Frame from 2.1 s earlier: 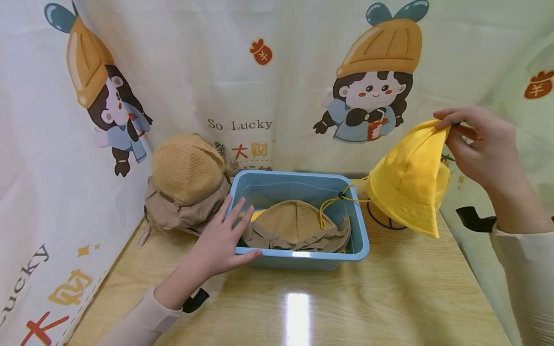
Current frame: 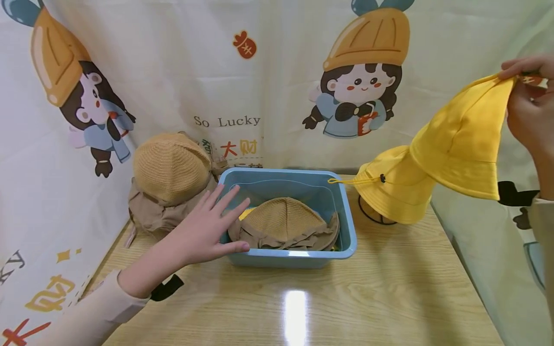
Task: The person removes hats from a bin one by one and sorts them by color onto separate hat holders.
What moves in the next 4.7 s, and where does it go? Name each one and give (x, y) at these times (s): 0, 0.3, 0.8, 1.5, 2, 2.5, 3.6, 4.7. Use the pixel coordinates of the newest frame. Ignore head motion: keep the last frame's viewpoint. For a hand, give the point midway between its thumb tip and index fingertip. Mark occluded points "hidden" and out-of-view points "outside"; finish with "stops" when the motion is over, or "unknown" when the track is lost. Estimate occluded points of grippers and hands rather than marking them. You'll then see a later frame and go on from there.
yellow bucket hat with green sprout: (463, 137) (449, 142) (455, 137) (433, 145) (427, 146) (422, 146) (409, 144) (417, 153)
left hand: (250, 224) (239, 234) (240, 233) (250, 217) (346, 152) (409, 122) (400, 119) (391, 124)
right hand: (513, 72) (493, 86) (498, 78) (468, 93) (462, 96) (450, 98) (426, 136) (462, 149)

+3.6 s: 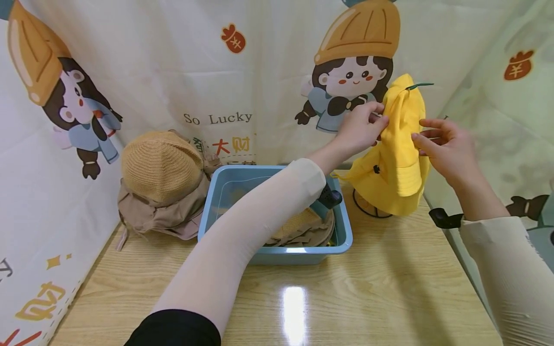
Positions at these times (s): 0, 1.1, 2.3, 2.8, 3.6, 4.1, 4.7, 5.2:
yellow bucket hat with green sprout: (402, 137) (409, 146) (398, 170) (394, 173) (391, 174) (390, 177) stops
left hand: (392, 112) (383, 117) (405, 150) (400, 160) (403, 161) (393, 165) (388, 165) (384, 169)
right hand: (418, 129) (454, 141) (423, 139) (425, 147) (423, 141) (424, 153) (423, 143) (411, 153)

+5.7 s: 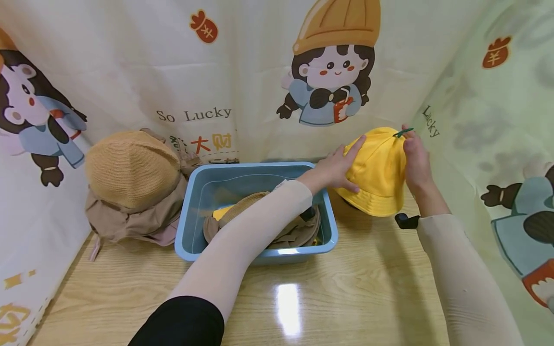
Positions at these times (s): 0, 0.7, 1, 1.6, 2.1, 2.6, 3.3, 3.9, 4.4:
left hand: (367, 164) (366, 166) (365, 166) (365, 165) (362, 148) (328, 146) (305, 177) (297, 186) (296, 192)
right hand: (406, 130) (388, 126) (396, 139) (393, 147) (404, 145) (343, 185) (303, 219) (302, 221) unknown

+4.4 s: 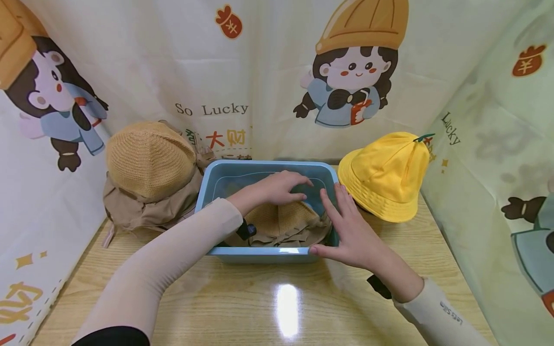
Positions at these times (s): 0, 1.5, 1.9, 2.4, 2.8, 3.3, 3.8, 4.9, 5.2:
woven straw hat with khaki brim: (280, 221) (282, 223) (282, 223) (278, 221) (277, 219) (276, 217) (277, 205) (266, 174) (265, 164)
left hand: (310, 192) (287, 202) (285, 200) (286, 199) (278, 193) (278, 186) (279, 169) (272, 125) (261, 111)

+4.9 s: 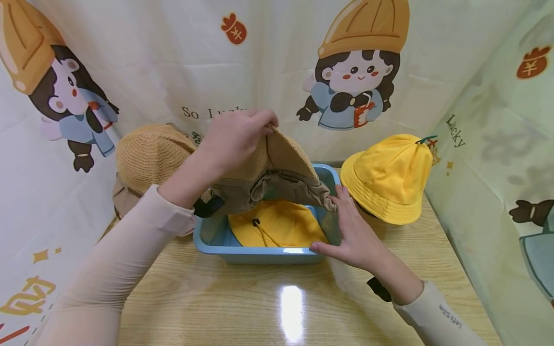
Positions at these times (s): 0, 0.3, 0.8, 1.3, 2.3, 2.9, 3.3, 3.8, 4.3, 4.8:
woven straw hat with khaki brim: (267, 171) (266, 161) (240, 167) (203, 167) (163, 185) (178, 184) (179, 184) (192, 182) (200, 170) (179, 154)
left hand: (274, 126) (263, 112) (223, 97) (171, 75) (145, 101) (157, 101) (189, 130) (195, 139) (155, 116) (117, 98)

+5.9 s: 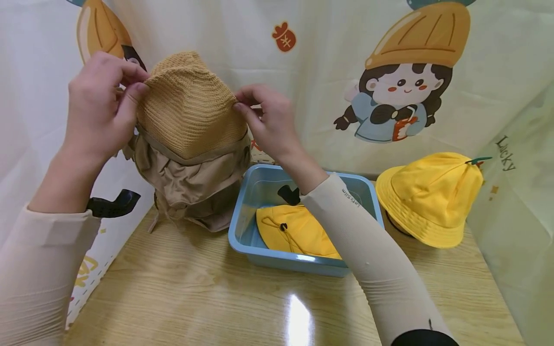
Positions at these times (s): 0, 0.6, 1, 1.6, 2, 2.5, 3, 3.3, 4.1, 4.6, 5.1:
woven straw hat with khaki brim: (190, 133) (184, 137) (188, 144) (192, 153) (191, 155) (191, 159) (196, 158) (197, 159) stops
left hand: (138, 73) (138, 85) (142, 96) (151, 110) (151, 115) (156, 125) (183, 126) (195, 134) (201, 146) (192, 137) (188, 140)
right hand: (232, 100) (221, 111) (219, 117) (220, 126) (218, 128) (218, 134) (207, 107) (188, 108) (193, 124) (201, 114) (190, 113)

